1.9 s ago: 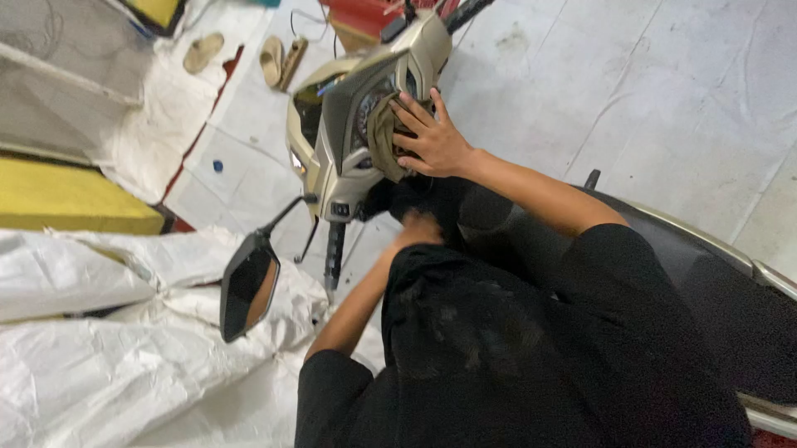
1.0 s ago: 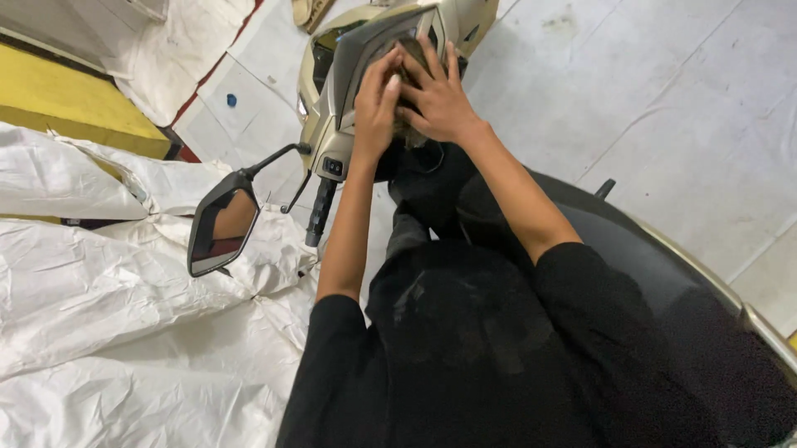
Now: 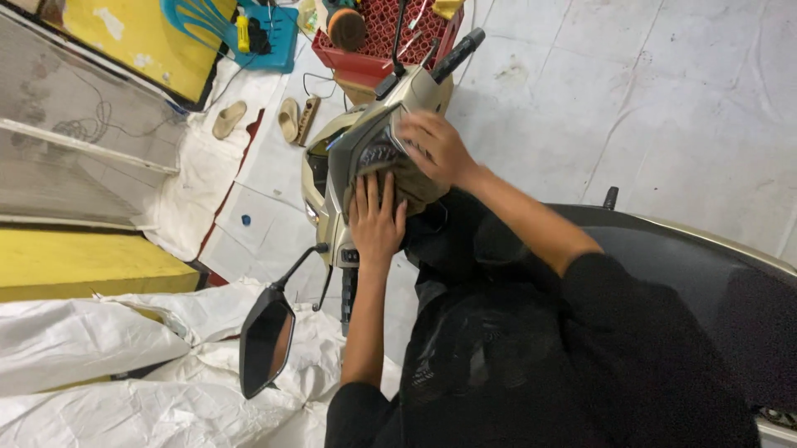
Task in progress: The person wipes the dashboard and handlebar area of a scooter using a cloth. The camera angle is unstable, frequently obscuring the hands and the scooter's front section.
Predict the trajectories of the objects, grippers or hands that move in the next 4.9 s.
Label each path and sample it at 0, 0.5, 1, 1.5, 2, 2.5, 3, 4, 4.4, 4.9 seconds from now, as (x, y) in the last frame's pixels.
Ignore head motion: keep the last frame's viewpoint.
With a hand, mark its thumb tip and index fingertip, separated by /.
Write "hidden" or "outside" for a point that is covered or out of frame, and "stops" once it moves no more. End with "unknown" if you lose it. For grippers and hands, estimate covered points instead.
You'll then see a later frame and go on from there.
olive-brown cloth: (406, 184) (405, 193) (401, 189) (397, 178) (395, 180) (400, 201) (398, 207) (386, 210) (392, 222) (389, 202)
left hand: (407, 200)/(391, 172) (409, 214)/(390, 188) (410, 206)/(387, 180) (410, 183)/(385, 158) (407, 192)/(383, 169) (414, 218)/(384, 198) (420, 226)/(398, 204) (408, 217)/(382, 203) (414, 235)/(390, 225) (405, 202)/(382, 195)
right hand: (405, 146)/(394, 132) (363, 118)/(363, 119) (362, 119)/(367, 122) (363, 115)/(367, 118) (363, 115)/(370, 123) (358, 121)/(364, 124) stops

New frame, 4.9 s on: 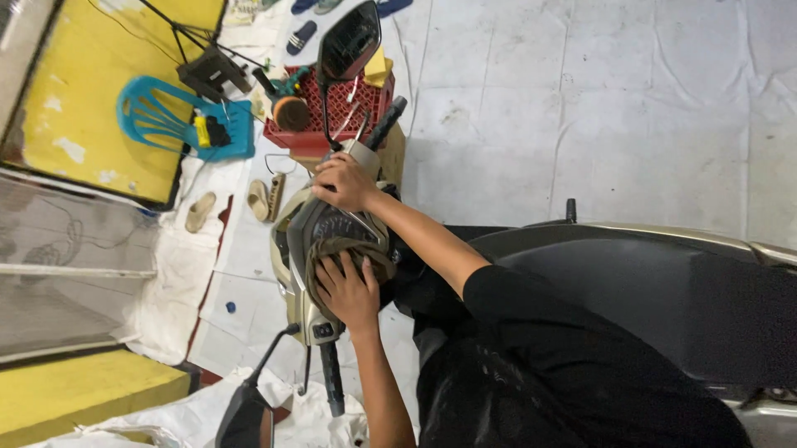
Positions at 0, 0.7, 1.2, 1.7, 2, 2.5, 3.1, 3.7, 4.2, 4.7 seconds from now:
olive-brown cloth: (351, 259) (347, 241) (351, 239) (354, 258) (346, 239) (344, 250) (347, 269) (354, 254) (351, 222) (344, 236)
left hand: (366, 257)/(343, 253) (366, 237)/(345, 231) (366, 245)/(341, 236) (379, 267)/(357, 257) (362, 235)/(336, 224) (366, 259)/(342, 249) (367, 280)/(343, 267) (374, 274)/(355, 254) (376, 227)/(351, 211) (372, 244)/(347, 229)
right hand: (311, 188)/(320, 189) (311, 191)/(316, 190) (316, 173)/(311, 181) (313, 184)/(315, 193) (311, 180)/(314, 185) (317, 174)/(313, 181) (324, 175)/(314, 182) (335, 165)/(323, 170) (338, 168)/(328, 170) (330, 164)/(324, 165)

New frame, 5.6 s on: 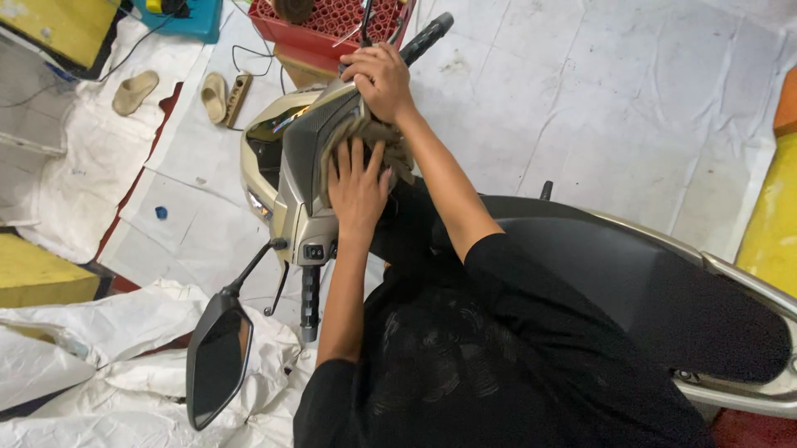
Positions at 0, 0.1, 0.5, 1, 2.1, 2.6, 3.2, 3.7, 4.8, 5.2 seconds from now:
olive-brown cloth: (367, 149) (365, 163) (362, 153) (385, 210) (369, 197) (377, 180) (384, 168) (385, 180) (373, 197) (373, 164)
left hand: (386, 169)/(378, 142) (382, 194)/(375, 160) (380, 168)/(362, 141) (360, 205)/(355, 202) (382, 213)/(364, 196) (388, 174)/(371, 188) (391, 184)/(371, 154) (387, 166)/(365, 164) (391, 210)/(367, 186) (401, 181)/(376, 152)
right hand: (357, 72)/(343, 80) (356, 74)/(342, 82) (353, 77)/(339, 82) (354, 85)/(344, 91) (358, 90)/(349, 95) stops

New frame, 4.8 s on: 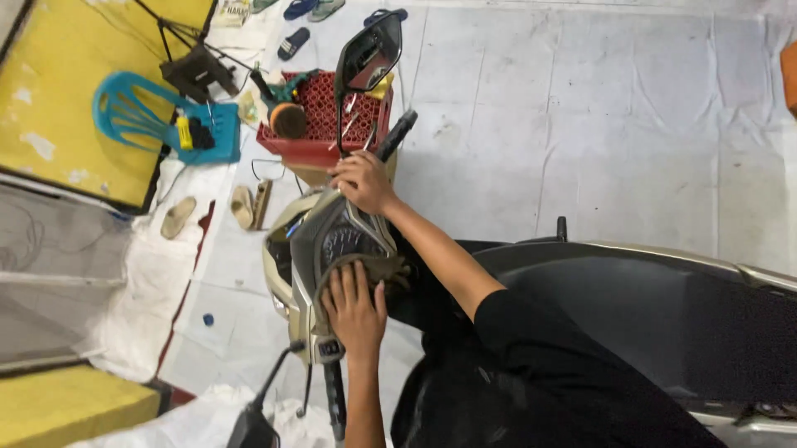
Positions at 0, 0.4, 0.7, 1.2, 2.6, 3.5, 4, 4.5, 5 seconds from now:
olive-brown cloth: (365, 273) (360, 243) (371, 260) (370, 258) (378, 282) (367, 257) (378, 269) (370, 258) (359, 242)
left hand: (384, 282)/(358, 264) (389, 252)/(361, 232) (395, 275)/(370, 257) (391, 274)/(367, 252) (410, 297)/(386, 272) (403, 258)/(372, 241) (411, 281)/(382, 256) (411, 279)/(386, 247) (379, 254)/(350, 225)

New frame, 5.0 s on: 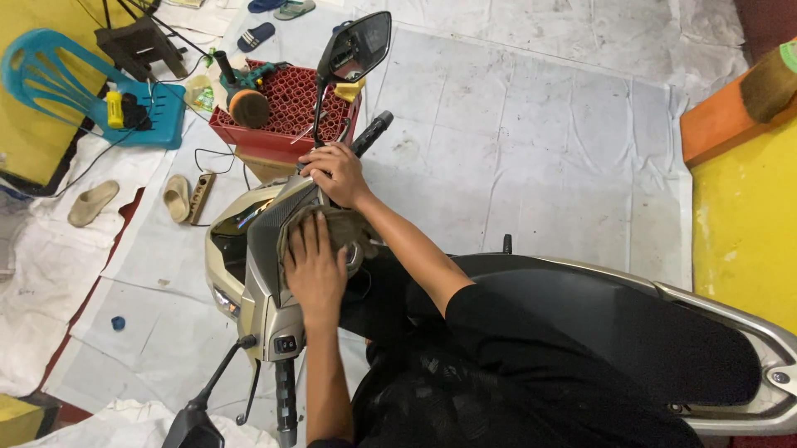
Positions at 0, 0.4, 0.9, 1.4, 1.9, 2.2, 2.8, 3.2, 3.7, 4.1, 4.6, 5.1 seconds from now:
olive-brown cloth: (326, 234) (330, 246) (336, 250) (333, 234) (333, 240) (348, 252) (331, 258) (330, 256) (338, 272) (336, 261) (349, 271) (336, 278)
left hand: (344, 249)/(320, 214) (357, 259)/(338, 234) (365, 272)/(349, 246) (355, 245)/(332, 222) (356, 254)/(337, 229) (381, 274)/(362, 244) (358, 272)/(338, 248) (356, 266)/(324, 241) (364, 300)/(338, 269) (371, 283)/(347, 246) (378, 299)/(361, 270) (363, 302)/(342, 276)

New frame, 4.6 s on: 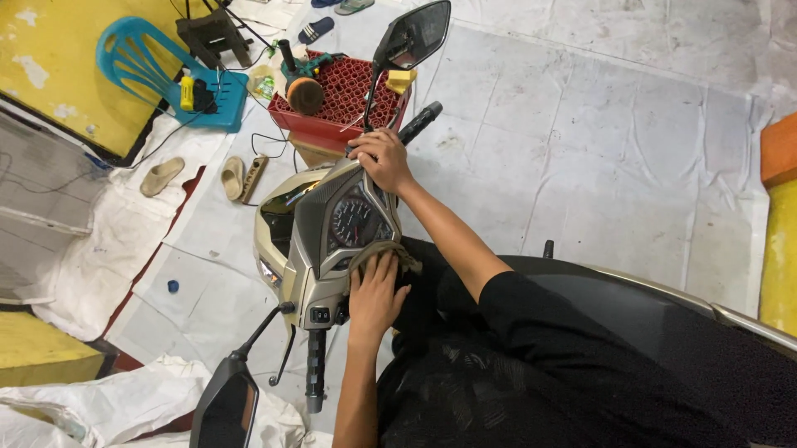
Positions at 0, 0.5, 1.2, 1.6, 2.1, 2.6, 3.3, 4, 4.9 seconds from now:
olive-brown cloth: (384, 256) (371, 261) (380, 249) (378, 231) (380, 226) (379, 230) (381, 208) (377, 221) (356, 275)
left hand: (409, 286)/(395, 257) (395, 287)/(377, 259) (402, 268)/(382, 242) (401, 248)/(379, 222) (395, 234)/(376, 207) (404, 251)/(386, 226) (393, 230)/(380, 205) (402, 252)/(383, 222) (387, 271)/(350, 277)
right hand: (358, 155)/(349, 158) (358, 152)/(350, 156) (359, 154)/(351, 158) (361, 154)/(353, 157) (362, 152)/(354, 158) (365, 155)/(359, 161) (370, 150)/(361, 155) (365, 155)/(357, 160) (339, 190)/(325, 184)

